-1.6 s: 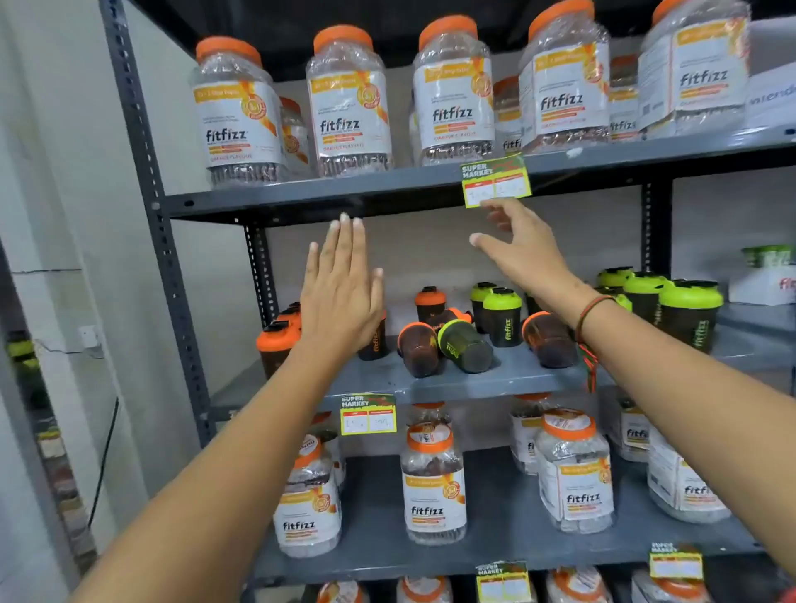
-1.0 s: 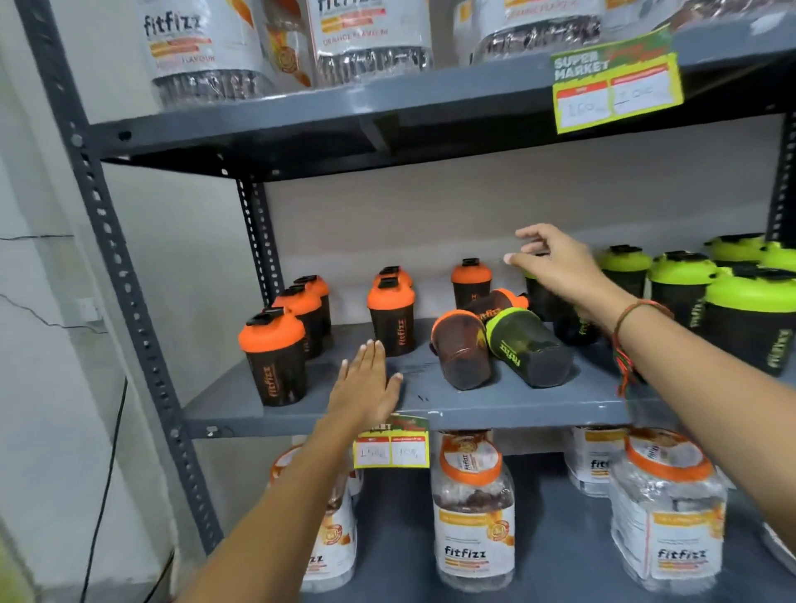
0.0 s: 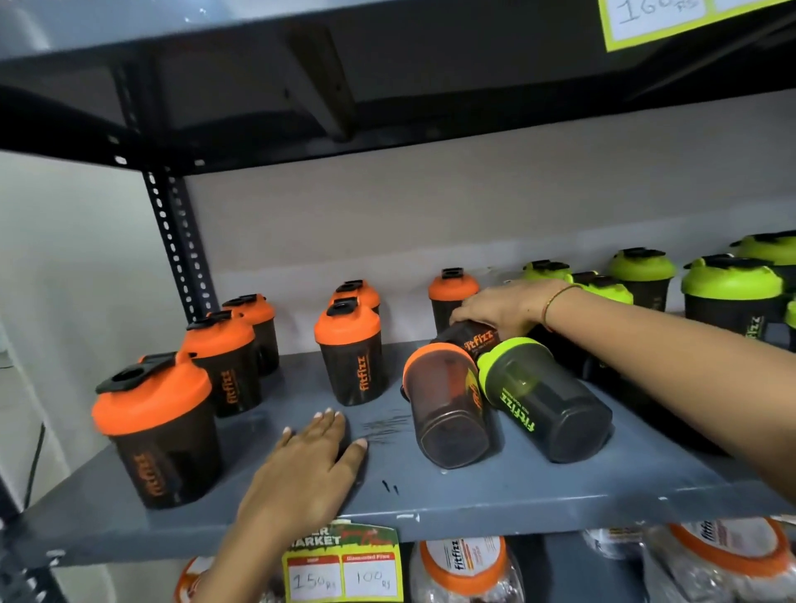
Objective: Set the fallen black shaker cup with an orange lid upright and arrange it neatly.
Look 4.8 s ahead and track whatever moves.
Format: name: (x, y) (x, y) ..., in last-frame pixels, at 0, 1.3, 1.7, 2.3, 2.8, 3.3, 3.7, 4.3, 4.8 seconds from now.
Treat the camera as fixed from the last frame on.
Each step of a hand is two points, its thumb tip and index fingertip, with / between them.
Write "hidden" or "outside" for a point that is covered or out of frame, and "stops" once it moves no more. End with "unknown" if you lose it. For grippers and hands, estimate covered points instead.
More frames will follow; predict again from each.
black shaker cup with orange lid: (470, 338) (463, 319) stops
black shaker cup with green lid: (544, 399) (544, 399) (547, 403) (598, 369) (597, 376) stops
black shaker cup with orange lid: (744, 399) (744, 399) (744, 399) (744, 399) (744, 399) (717, 389) (737, 356) (419, 295) (332, 402)
left hand: (361, 433)/(345, 398) (360, 437)/(343, 406) (361, 438)/(345, 406) (359, 438)/(345, 406) (356, 439)/(345, 408) (357, 439)/(347, 410) (362, 438)/(348, 409) (288, 487)/(284, 447) (273, 497)/(280, 451)
right hand: (497, 337)/(464, 330) (497, 318)/(535, 266) (486, 389)/(533, 337) (565, 369)/(609, 302) (621, 350)/(658, 275) (662, 376)/(712, 331) (692, 347)/(744, 280) (388, 328)/(471, 204) (308, 428)/(350, 341)

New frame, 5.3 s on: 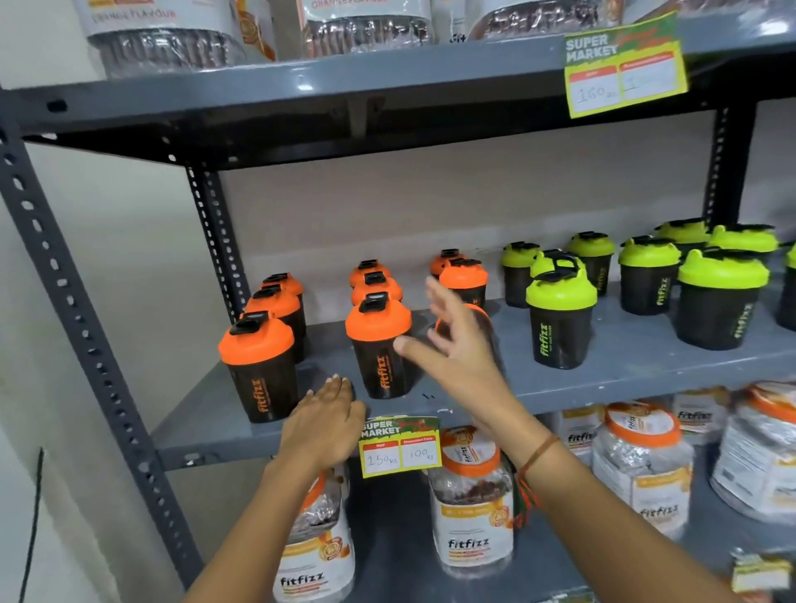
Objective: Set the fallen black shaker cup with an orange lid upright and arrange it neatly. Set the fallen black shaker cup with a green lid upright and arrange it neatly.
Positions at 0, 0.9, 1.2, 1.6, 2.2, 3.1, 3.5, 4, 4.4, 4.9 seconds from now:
black shaker cup with orange lid: (479, 333) (467, 318) (486, 319) (488, 332) (478, 335) (488, 334) stops
left hand: (359, 398)/(347, 373) (356, 398)/(350, 375) (355, 401)/(350, 375) (353, 403)/(348, 378) (354, 401)/(348, 377) (402, 380)/(351, 345) (400, 379)/(369, 353) (403, 383)/(367, 358) (408, 378)/(369, 352) (358, 281)/(338, 267)
right hand: (391, 343)/(425, 277) (443, 312)/(473, 299) (479, 326)/(480, 305) (451, 347)/(516, 303) (459, 362)/(507, 302) (466, 366)/(497, 321) (467, 371)/(488, 328) (464, 374)/(485, 329) (469, 366)/(494, 327) (524, 281)/(530, 263)

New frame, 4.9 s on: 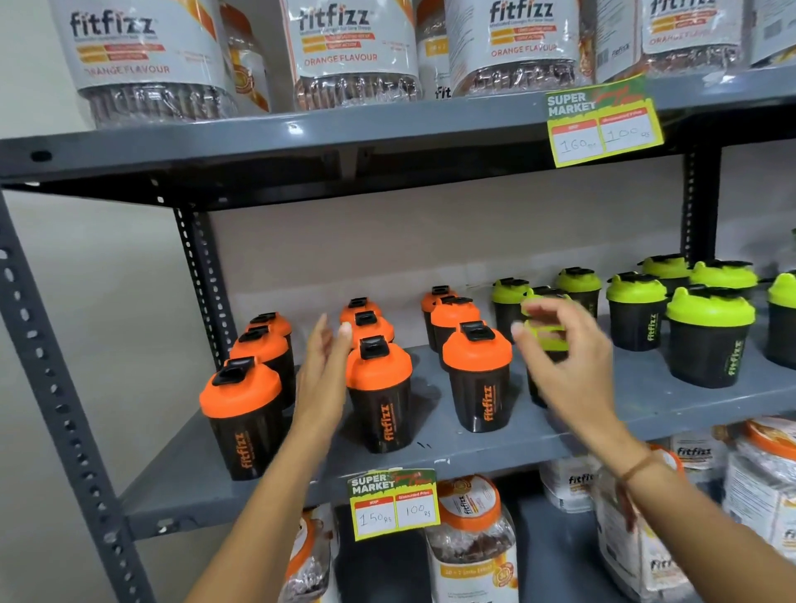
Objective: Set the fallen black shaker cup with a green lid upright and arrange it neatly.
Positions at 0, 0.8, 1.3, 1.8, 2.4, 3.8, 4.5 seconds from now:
black shaker cup with green lid: (547, 354) (547, 354) (547, 354) (547, 354) (547, 354) (596, 362) (589, 364)
black shaker cup with green lid: (547, 304) (547, 304) (547, 304) (547, 304) (547, 304) (566, 309) (616, 293)
left hand: (349, 326)/(328, 310) (384, 344)/(362, 322) (383, 343)/(361, 321) (345, 264)/(326, 249) (626, 386)/(542, 331) (654, 380)/(594, 361) (645, 394)/(593, 363)
right hand: (518, 324)/(522, 305) (465, 323)/(439, 297) (456, 327)/(445, 303) (465, 265)/(466, 256) (577, 293)/(577, 271) (576, 324)/(551, 318) (708, 305)/(710, 277)

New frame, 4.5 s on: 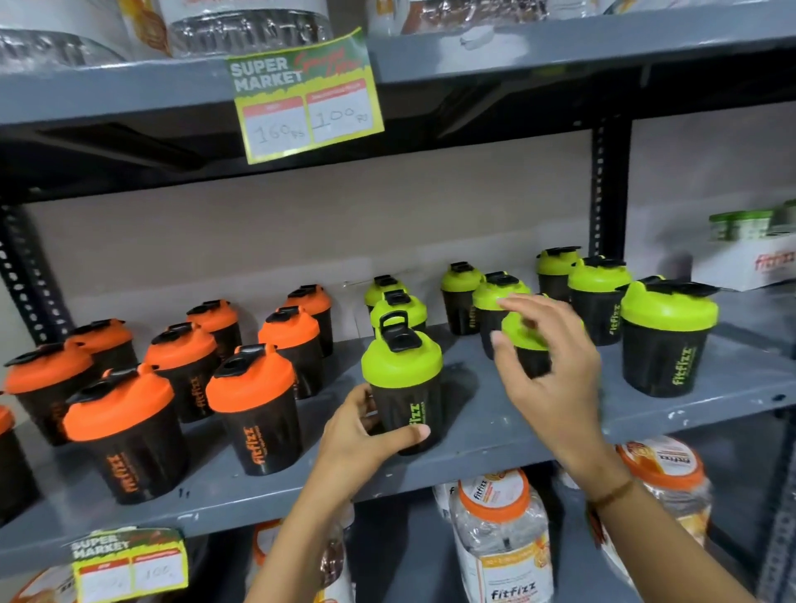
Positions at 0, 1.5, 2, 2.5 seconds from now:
left hand: (429, 437)/(397, 392) (389, 350)/(385, 347) unknown
right hand: (502, 331)/(504, 296) (631, 370)/(681, 328) (636, 366)/(690, 339) (652, 359)/(724, 302)

